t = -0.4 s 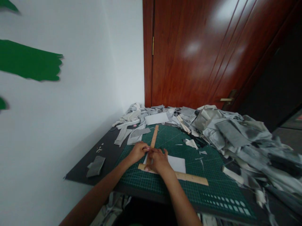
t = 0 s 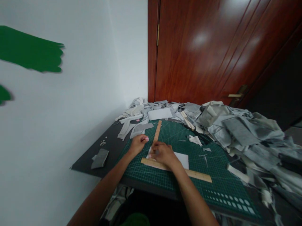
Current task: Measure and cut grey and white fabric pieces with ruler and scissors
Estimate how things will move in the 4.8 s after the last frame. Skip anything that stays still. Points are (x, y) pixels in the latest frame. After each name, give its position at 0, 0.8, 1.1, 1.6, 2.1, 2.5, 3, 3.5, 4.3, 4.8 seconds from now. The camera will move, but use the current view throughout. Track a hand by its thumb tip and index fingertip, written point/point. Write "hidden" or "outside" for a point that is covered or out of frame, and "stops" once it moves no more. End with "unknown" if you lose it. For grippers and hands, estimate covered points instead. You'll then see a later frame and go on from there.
reddish wooden ruler: (157, 134) (169, 133) (175, 130) stops
light wooden ruler: (176, 170) (176, 170) (177, 168) (176, 165) (191, 141) (178, 157) (175, 166) (173, 164) (177, 165) (182, 168)
white rectangular fabric piece: (176, 159) (176, 159) (176, 159) (168, 157) (170, 155) (179, 180) (172, 190) (172, 185) stops
pink tailor's chalk: (147, 139) (148, 139) (148, 139) (148, 139) (148, 139) (148, 139) (148, 139) (148, 139) (154, 144) (174, 168)
left hand: (148, 139)/(149, 139) (164, 171)/(170, 163) (165, 167)/(171, 162) (177, 183)/(178, 176) (179, 188)/(178, 168) (179, 191)/(179, 177) (178, 183)/(176, 180) (151, 146)/(149, 140) (155, 147)/(155, 146) (173, 170)/(174, 164)
right hand: (151, 155)/(152, 154) (169, 143)/(169, 140) (178, 149)/(177, 146) (191, 178)/(192, 171) (198, 163)/(204, 168) (190, 169)/(189, 164) (187, 175)/(185, 165) (187, 174)/(190, 174) (186, 171)/(185, 164) (179, 169)/(173, 168)

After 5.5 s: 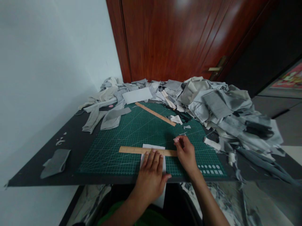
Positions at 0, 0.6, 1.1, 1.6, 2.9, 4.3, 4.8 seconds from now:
pink tailor's chalk: (176, 140) (183, 139) (184, 138) (179, 138) (139, 162) (155, 148) (171, 150)
left hand: (171, 175)/(164, 157) (169, 176)/(165, 154) (169, 176)/(164, 153) (169, 176)/(164, 154) (173, 176)/(162, 155) (176, 187)/(164, 153) (174, 188)/(166, 158)
right hand: (176, 139)/(175, 140) (182, 137)/(182, 138) (182, 137)/(182, 138) (178, 139)/(177, 138) (141, 162)/(137, 165) (156, 149)/(158, 152) (176, 142)/(167, 147)

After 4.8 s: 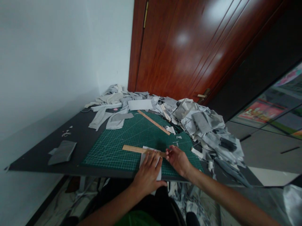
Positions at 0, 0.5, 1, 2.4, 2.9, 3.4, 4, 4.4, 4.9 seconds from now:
light wooden ruler: (155, 153) (154, 153) (153, 135) (143, 154) (142, 156) (142, 159) stops
white rectangular fabric piece: (151, 169) (150, 172) (144, 158) (144, 144) stops
left hand: (166, 186)/(162, 159) (161, 174)/(158, 169) (149, 156)/(149, 146) (137, 149)/(138, 151) (136, 153)/(138, 155) (137, 155)/(139, 154) (136, 154)/(139, 154) (134, 156)/(142, 161) (136, 155)/(142, 161)
right hand: (172, 146)/(164, 150) (166, 156)/(166, 158) (163, 146)/(164, 152) (153, 158)/(152, 156) (150, 161)/(149, 157) (150, 162)/(148, 160) (150, 162)/(149, 159) (151, 162)/(148, 160) (152, 160)/(148, 159)

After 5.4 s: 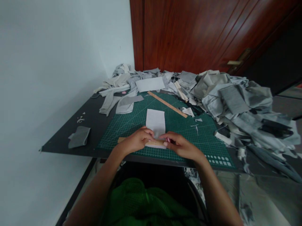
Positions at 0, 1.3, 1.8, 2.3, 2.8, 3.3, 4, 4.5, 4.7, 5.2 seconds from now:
light wooden ruler: (155, 143) (154, 142) (153, 143) (153, 142) (153, 142) (153, 143) (154, 143) (158, 140) (166, 134) (189, 125)
pink tailor's chalk: (168, 140) hidden hidden hidden hidden hidden (192, 118) hidden hidden hidden
left hand: (148, 140)/(155, 145) (150, 139)/(155, 143) (146, 139)/(152, 145) (146, 141)/(149, 145) (145, 139)/(146, 144) (148, 139)/(154, 143) (148, 139)/(155, 142) (147, 130)/(151, 129) (148, 130)/(152, 127) (150, 137)/(155, 132)
right hand: (164, 144)/(158, 141) (158, 149)/(151, 146) (155, 148)/(147, 145) (148, 148)/(143, 148) (145, 148)/(143, 148) (158, 150)/(156, 150) (192, 118)/(190, 119) (174, 141)/(174, 141) (182, 137)/(183, 138) (197, 125)/(197, 126)

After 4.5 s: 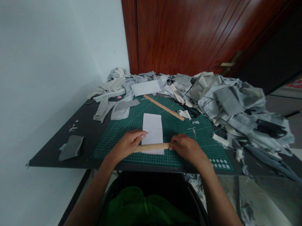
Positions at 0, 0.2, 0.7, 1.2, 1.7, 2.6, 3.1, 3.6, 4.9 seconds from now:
light wooden ruler: (156, 147) (164, 140) (186, 129) (187, 129) (199, 130) stops
black tailor's scissors: (192, 112) (192, 112) (192, 112) (192, 112) (192, 112) (182, 103) (187, 111) (183, 109) (193, 165)
left hand: (144, 137)/(149, 136) (145, 137)/(149, 133) (147, 143)/(152, 138) (150, 143)/(160, 137) (155, 141)/(157, 138) (162, 124)/(156, 120) (164, 129)/(161, 121) (163, 128)/(156, 121) (164, 137)/(169, 130)
right hand: (173, 146)/(172, 146) (181, 142)/(182, 142) (195, 129)/(195, 130) (192, 128)/(191, 125) (203, 127)/(201, 129) (192, 111)/(184, 107) (191, 114)/(190, 109) (185, 105)/(185, 109) (207, 179)/(191, 161)

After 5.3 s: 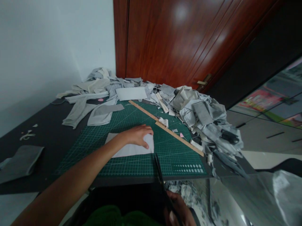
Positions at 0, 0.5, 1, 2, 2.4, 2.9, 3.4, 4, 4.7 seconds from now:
black tailor's scissors: (163, 187) (161, 184) (160, 183) (161, 183) (160, 177) (159, 177) (160, 177) (158, 169) (157, 167)
right hand: (171, 209)/(164, 195) (167, 203)/(162, 189) (163, 202)/(162, 188) (164, 200)/(162, 190) (159, 188)/(160, 180) (160, 189)/(161, 180) (161, 190)/(161, 181) (159, 178)/(159, 173) (157, 177)/(158, 172)

